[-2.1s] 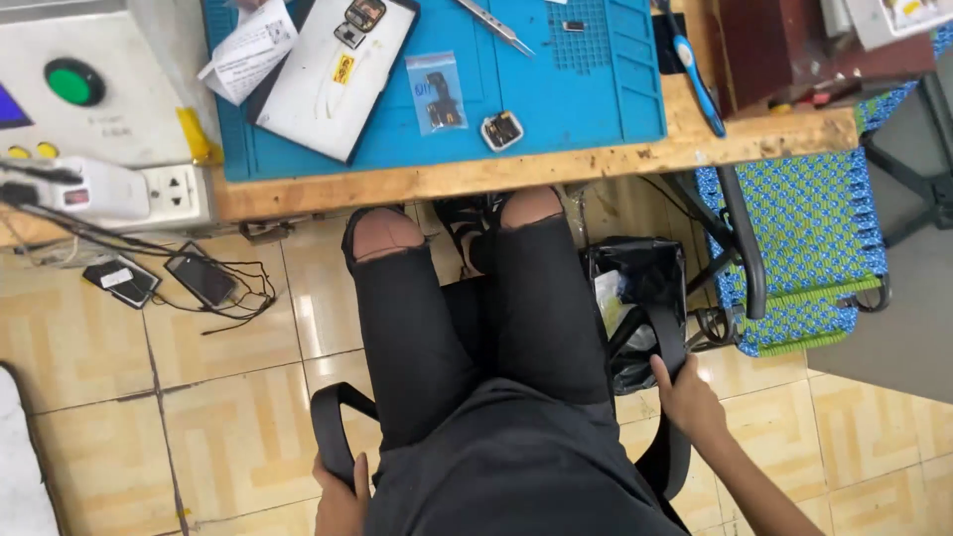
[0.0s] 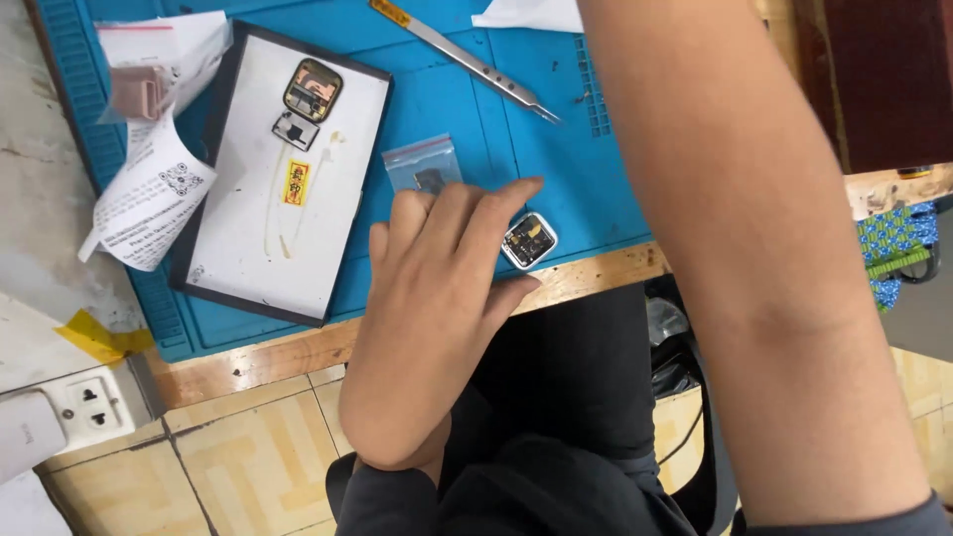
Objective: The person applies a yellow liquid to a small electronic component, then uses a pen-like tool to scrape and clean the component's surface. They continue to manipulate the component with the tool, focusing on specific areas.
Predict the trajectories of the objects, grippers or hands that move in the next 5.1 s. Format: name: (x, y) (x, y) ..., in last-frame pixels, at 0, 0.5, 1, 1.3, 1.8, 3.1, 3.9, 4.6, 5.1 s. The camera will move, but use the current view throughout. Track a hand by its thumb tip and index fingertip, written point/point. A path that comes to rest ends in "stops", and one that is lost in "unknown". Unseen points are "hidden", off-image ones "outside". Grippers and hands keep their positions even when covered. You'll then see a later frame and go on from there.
needle-tip squeeze bottle with yellow tape: hidden (823, 216) (784, 292) (803, 282) (820, 316) (725, 283) (732, 306) (801, 270) (800, 282)
open silver smartwatch case: (529, 240) (526, 237) (522, 235) (519, 230) (512, 229) (538, 208) (539, 218) (489, 234) (501, 229)
left hand: (531, 286)/(534, 188) (528, 283)/(523, 204) (520, 265)/(504, 215) (514, 257)/(495, 208) (490, 230)/(500, 200) (508, 209)/(526, 196) (524, 230)/(528, 192) (488, 239)/(466, 230) (474, 229)/(473, 222)

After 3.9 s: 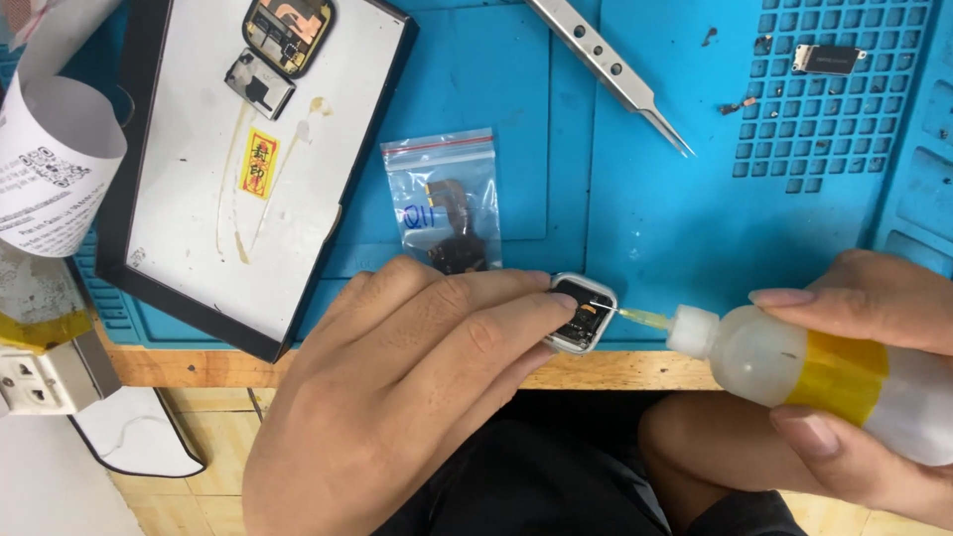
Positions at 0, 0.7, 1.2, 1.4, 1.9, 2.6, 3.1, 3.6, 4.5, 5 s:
needle-tip squeeze bottle with yellow tape: (826, 375) (707, 357) (713, 374) (714, 374) (737, 365) (733, 362) (769, 407) (753, 404) hidden hidden
open silver smartwatch case: (581, 313) (511, 306) (529, 306) (547, 315) (560, 311) (563, 314) (583, 326) (586, 327) (605, 318) (605, 318)
left hand: (545, 347)/(567, 294) (479, 350)/(452, 320) (463, 322)/(463, 314) (484, 331)/(491, 313) (507, 340)/(515, 317) (513, 345)/(521, 313) (527, 343)/(557, 286) (514, 327)/(546, 293) (557, 483)/(616, 385) outside
right hand: (784, 425)/(754, 292) (808, 418)/(800, 297) (789, 427)/(761, 289) (773, 421)/(746, 288) (764, 415)/(751, 285) (757, 410)/(740, 285) (769, 464)/(721, 331) (761, 458)/(716, 325) unknown

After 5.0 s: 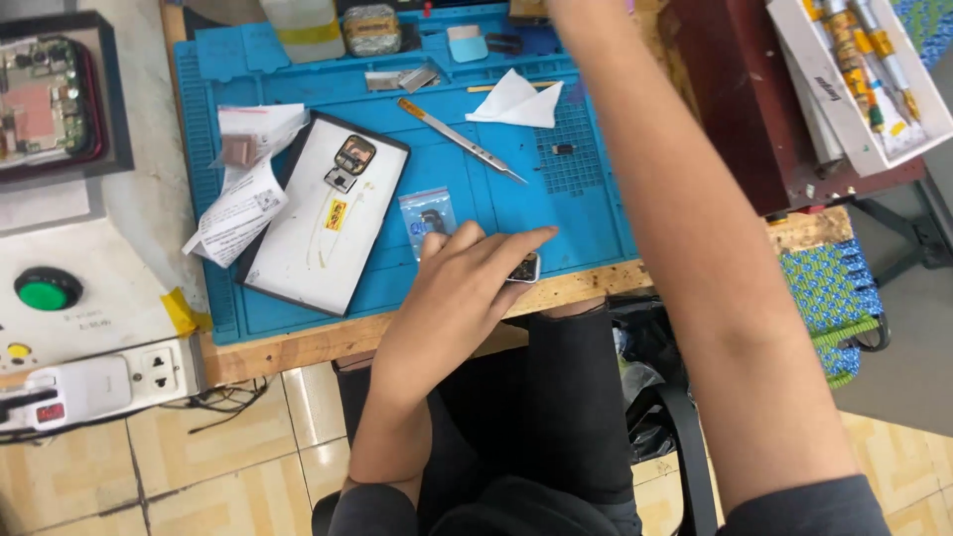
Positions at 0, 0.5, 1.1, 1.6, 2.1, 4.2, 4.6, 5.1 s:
open silver smartwatch case: (523, 266) (523, 266) (523, 266) (523, 266) (523, 266) (517, 263) (505, 257) (507, 256)
yellow and gray precision screwdriver: hidden hidden outside outside outside (710, 277) (552, 183) (540, 204)
left hand: (525, 287)/(548, 234) (558, 292)/(588, 232) (571, 294)/(562, 185) (556, 291)/(560, 202) (545, 291)/(552, 202) (503, 261)/(515, 180) (471, 219)/(510, 182) (499, 222)/(505, 180)

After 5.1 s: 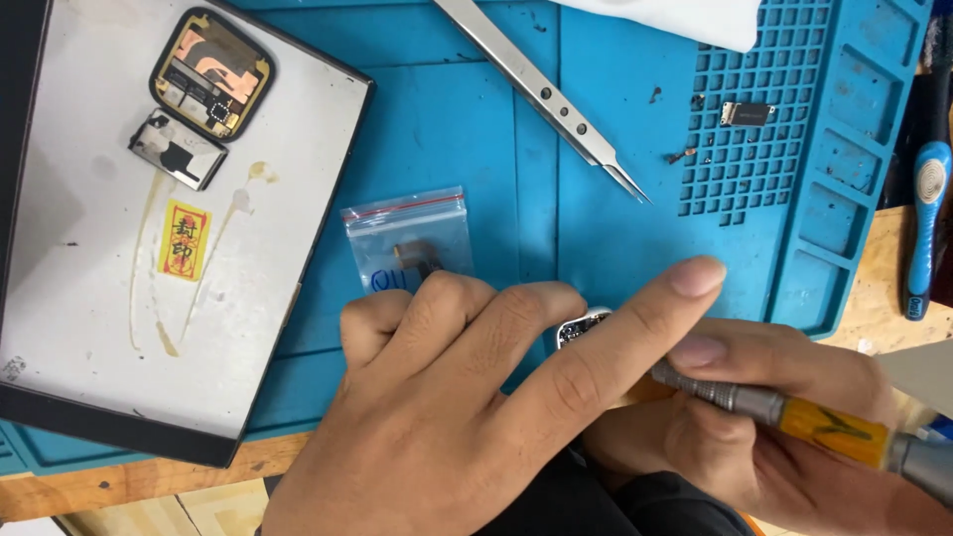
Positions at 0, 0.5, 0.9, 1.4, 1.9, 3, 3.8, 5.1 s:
open silver smartwatch case: (585, 335) (577, 332) (568, 336) (584, 352) (600, 368) (585, 407) (592, 397) (607, 376)
yellow and gray precision screwdriver: (789, 415) (745, 409) (734, 423) (734, 469) (723, 489) hidden hidden hidden
left hand: (630, 389)/(680, 275) (612, 370)/(668, 263) (607, 353)/(673, 259) (572, 322)/(678, 268) (623, 353)/(692, 265) (487, 314)/(722, 276) (615, 310)/(725, 288) (604, 415)/(732, 279)
right hand: (717, 395)/(723, 340) (665, 379)/(815, 379) (677, 347)/(855, 429) (680, 389)/(891, 503) (605, 423)/(670, 369) outside unknown

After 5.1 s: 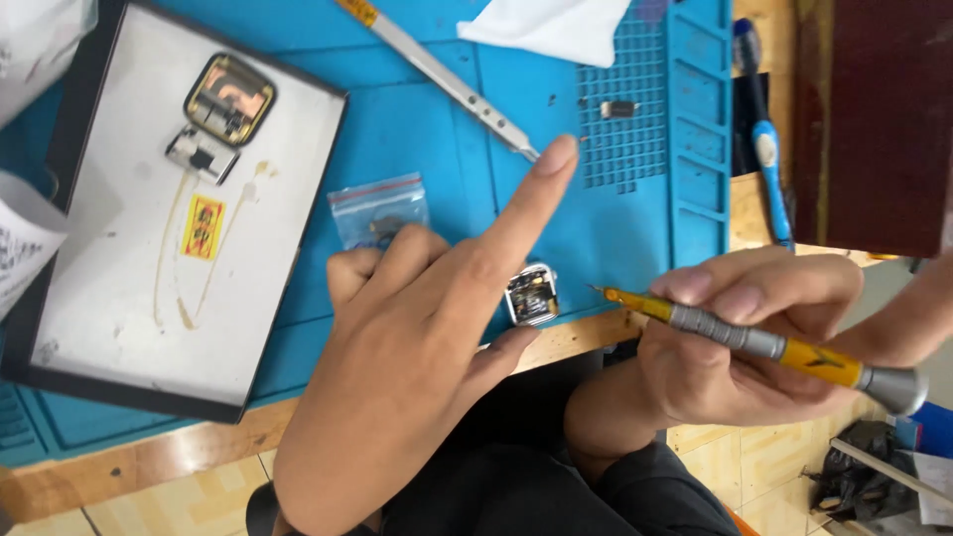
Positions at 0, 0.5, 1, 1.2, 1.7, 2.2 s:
open silver smartwatch case: (532, 295) (562, 286) (554, 286) (554, 289) (554, 293) (539, 290)
yellow and gray precision screwdriver: (767, 344) (699, 295) (655, 272) (655, 276) (688, 285) (769, 309)
left hand: (536, 329)/(563, 181) (557, 326)/(568, 178) (553, 327)/(568, 180) (551, 328)/(571, 180) (545, 331)/(577, 179) (528, 306)/(571, 186)
right hand: (699, 313)/(860, 326) (649, 293)/(654, 253) (644, 257)/(614, 231) (646, 261)/(609, 235) (651, 269)/(639, 263) (718, 310)/(795, 288)

